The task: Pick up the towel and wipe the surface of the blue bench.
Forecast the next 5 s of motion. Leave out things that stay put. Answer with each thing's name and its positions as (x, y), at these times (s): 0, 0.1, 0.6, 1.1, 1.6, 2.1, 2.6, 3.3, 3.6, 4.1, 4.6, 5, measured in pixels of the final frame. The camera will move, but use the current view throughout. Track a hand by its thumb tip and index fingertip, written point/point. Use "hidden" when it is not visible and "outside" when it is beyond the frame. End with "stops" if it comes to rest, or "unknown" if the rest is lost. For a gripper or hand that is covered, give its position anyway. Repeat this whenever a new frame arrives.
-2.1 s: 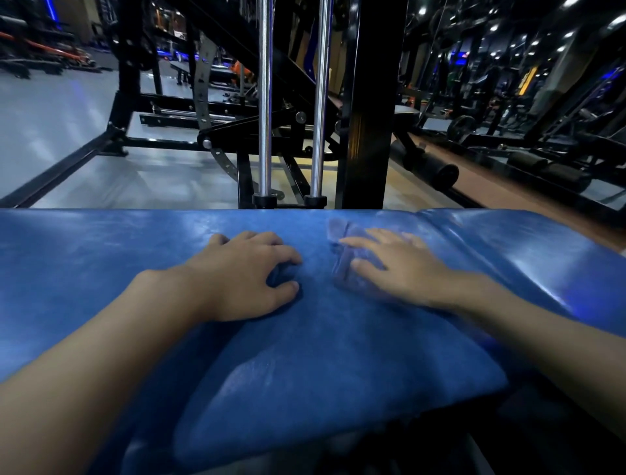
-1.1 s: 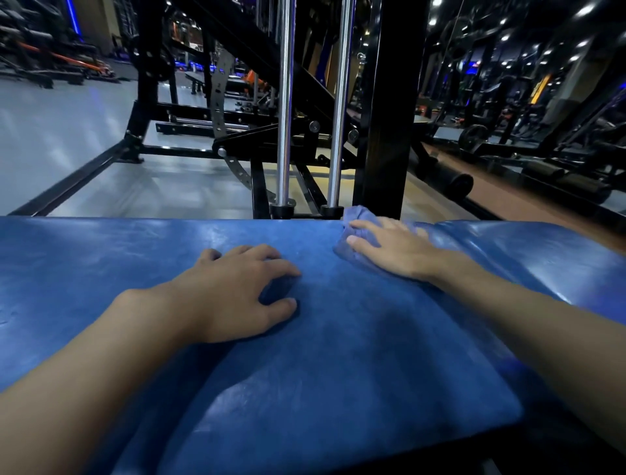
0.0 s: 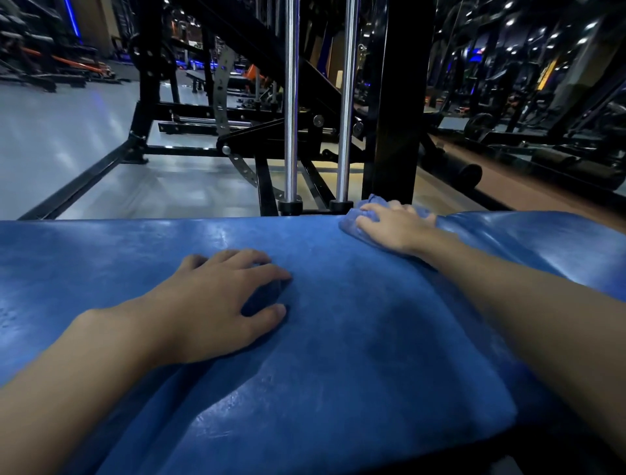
purple-blue towel: (379, 221) (378, 224) (349, 401) (358, 234) (309, 319) (343, 241) (280, 324) (341, 224) (258, 315) (310, 240) (204, 343) (247, 265)
left hand: (286, 304)/(296, 266) (285, 307)/(296, 270) (252, 327)/(250, 287) (244, 329)/(252, 281) (190, 330)/(218, 280) (181, 337)/(212, 280) (159, 339)/(195, 281) (138, 342)/(181, 283) (126, 335)/(173, 280) (114, 330)/(160, 277) (70, 331)/(131, 277) (55, 330)/(118, 277)
right hand: (363, 217)/(364, 212) (360, 223)/(360, 215) (326, 447)/(292, 352) (342, 227)/(332, 218) (295, 345)/(274, 298) (329, 238)/(320, 227) (272, 352)/(246, 305) (328, 224)/(319, 222) (248, 339)/(226, 294) (298, 238)/(288, 224) (193, 372)/(169, 322) (232, 263)/(220, 245)

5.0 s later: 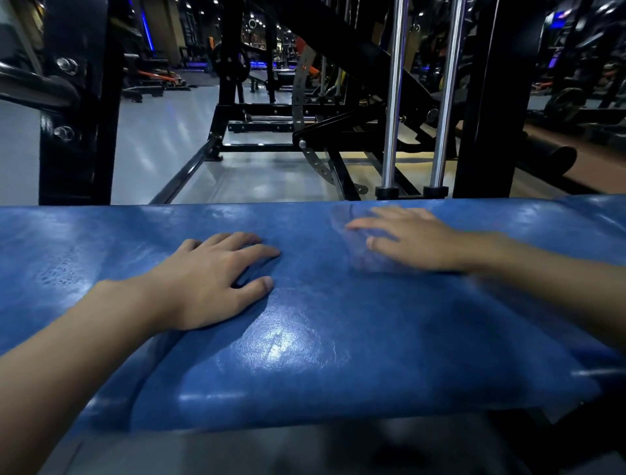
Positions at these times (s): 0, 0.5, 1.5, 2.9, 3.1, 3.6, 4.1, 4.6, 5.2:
purple-blue towel: (377, 240) (344, 270) (306, 225) (332, 326) (319, 305) (252, 232) (272, 331) (222, 226) (235, 358)
left hand: (272, 277)/(283, 246) (254, 271)/(274, 251) (343, 226)/(334, 203) (346, 370)/(384, 311) (333, 336)/(367, 285) (273, 234)/(286, 212) (309, 384)/(347, 314) (255, 219)/(261, 199) (260, 400)/(313, 333)
right hand: (369, 237)/(348, 224) (339, 281)/(311, 253) (458, 296)/(412, 260) (421, 293)/(398, 265) (400, 285)/(390, 259) (381, 300)/(364, 263) (378, 296)/(367, 264) (340, 307)/(330, 268) (340, 292)/(330, 263)

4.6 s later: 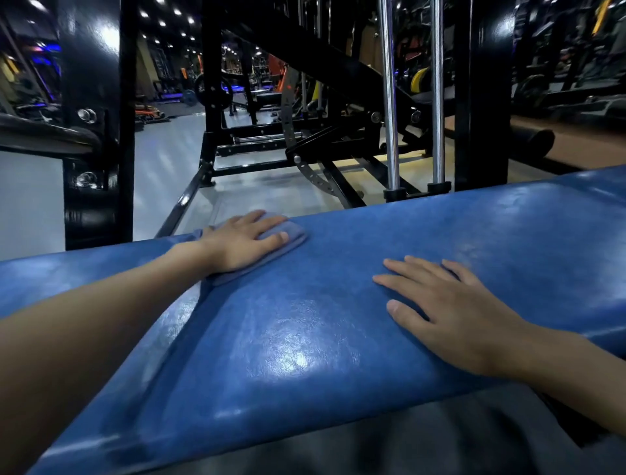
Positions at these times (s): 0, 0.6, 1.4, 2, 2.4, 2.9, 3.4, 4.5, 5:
purple-blue towel: (256, 245) (315, 359) (261, 328) (186, 256) (224, 335) (169, 261) (186, 360) (135, 396) (100, 274)
left hand: (289, 234)/(286, 215) (351, 392)/(382, 326) (295, 360)/(327, 303) (211, 237)/(216, 221) (249, 367)/(290, 305) (189, 251)/(205, 229) (216, 394)/(257, 327) (149, 446)/(216, 364) (117, 262)/(144, 238)
right hand: (398, 300)/(371, 269) (388, 289)/(370, 265) (363, 309)/(348, 275) (315, 306)/(305, 277) (317, 303)/(307, 277) (288, 318)/(285, 284) (297, 306)/(286, 284) (253, 329)/(250, 297) (180, 351)/(203, 305)

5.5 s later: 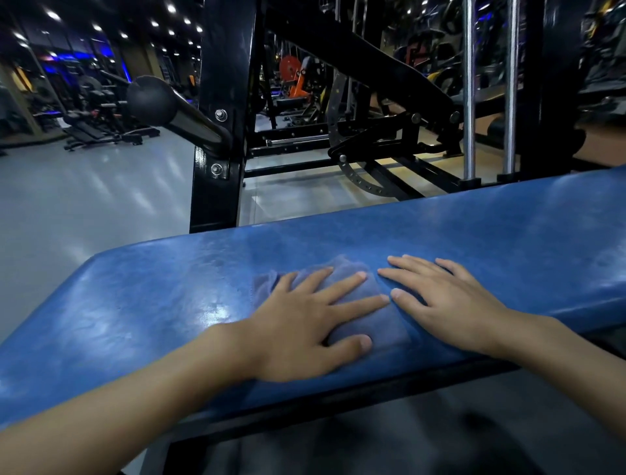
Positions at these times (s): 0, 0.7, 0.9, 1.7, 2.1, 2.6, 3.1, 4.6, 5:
purple-blue towel: (335, 311) (227, 246) (254, 293) (186, 251) (231, 332) (158, 259) (197, 335) (82, 302) (56, 395)
left hand: (366, 339)/(385, 291) (257, 237)/(257, 222) (285, 304)/(303, 266) (209, 236)/(210, 222) (258, 364)/(290, 307) (181, 247)/(189, 229) (210, 357)/(250, 305) (97, 293)/(121, 267) (74, 412)/(123, 345)
right hand: (394, 287)/(377, 267) (353, 293)/(341, 270) (355, 292)/(341, 269) (324, 296)/(311, 272) (325, 297)/(313, 275) (272, 309)/(267, 282) (273, 300)/(268, 281) (180, 332)/(183, 304) (179, 334)/(183, 306)

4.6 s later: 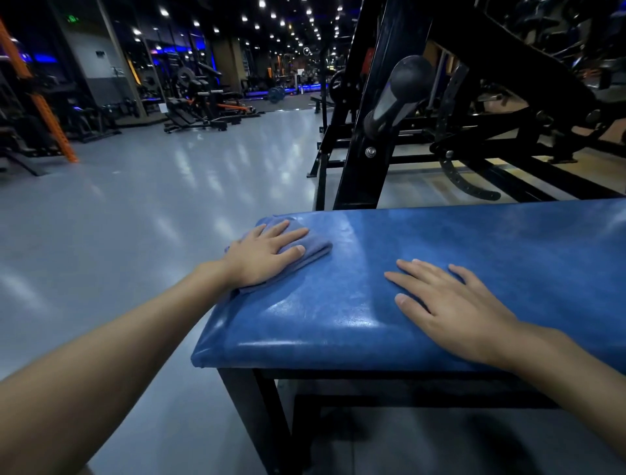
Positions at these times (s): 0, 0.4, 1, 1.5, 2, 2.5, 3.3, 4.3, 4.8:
purple-blue towel: (284, 254) (318, 321) (256, 328) (309, 333) (367, 343) (361, 347) (484, 352) (580, 350) outside
left hand: (304, 247)/(307, 229) (343, 337)/(364, 291) (257, 338)/(271, 294) (329, 373)/(350, 329) (386, 384)/(419, 352) (281, 367)/(285, 297) (347, 346)/(343, 302) (465, 351)/(434, 310) (534, 358)/(476, 316)
right hand: (400, 290)/(385, 267) (399, 291)/(385, 269) (378, 301)/(364, 274) (406, 290)/(393, 271) (444, 289)/(432, 267) (301, 343)/(323, 316) (432, 325)/(452, 305) (529, 326)/(539, 306) (614, 325)/(618, 304)

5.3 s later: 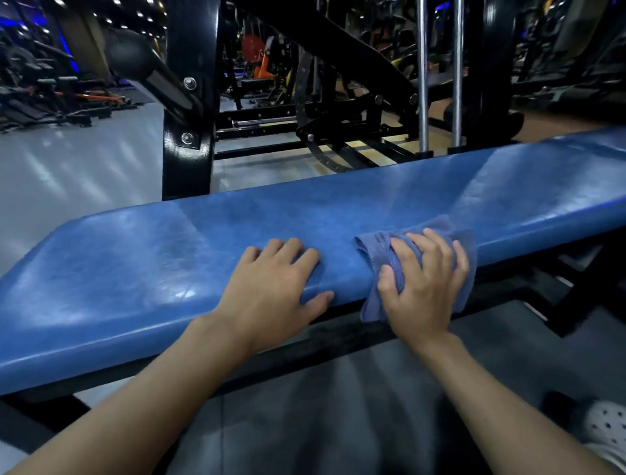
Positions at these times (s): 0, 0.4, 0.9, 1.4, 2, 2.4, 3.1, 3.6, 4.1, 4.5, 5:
purple-blue towel: (417, 270) (462, 261) (505, 248) (514, 247) (595, 227) (609, 221) outside outside (539, 115) (516, 145) (508, 144)
left hand: (327, 294)/(308, 268) (348, 283)/(313, 261) (389, 275)/(363, 254) (431, 275)/(408, 244) (510, 251)/(480, 233) (547, 241)/(522, 225) (604, 222)/(570, 196) (597, 160)/(563, 170) (508, 149)/(489, 143) (509, 156)/(486, 150) (504, 154)/(469, 149)
right hand: (388, 261)/(395, 242) (439, 248)/(437, 232) (477, 242)/(474, 223) (488, 242)/(484, 222) (576, 217)/(572, 203) (583, 213)/(574, 197) outside outside (532, 98)/(532, 95) (506, 135)/(498, 144) (499, 139)/(493, 146)

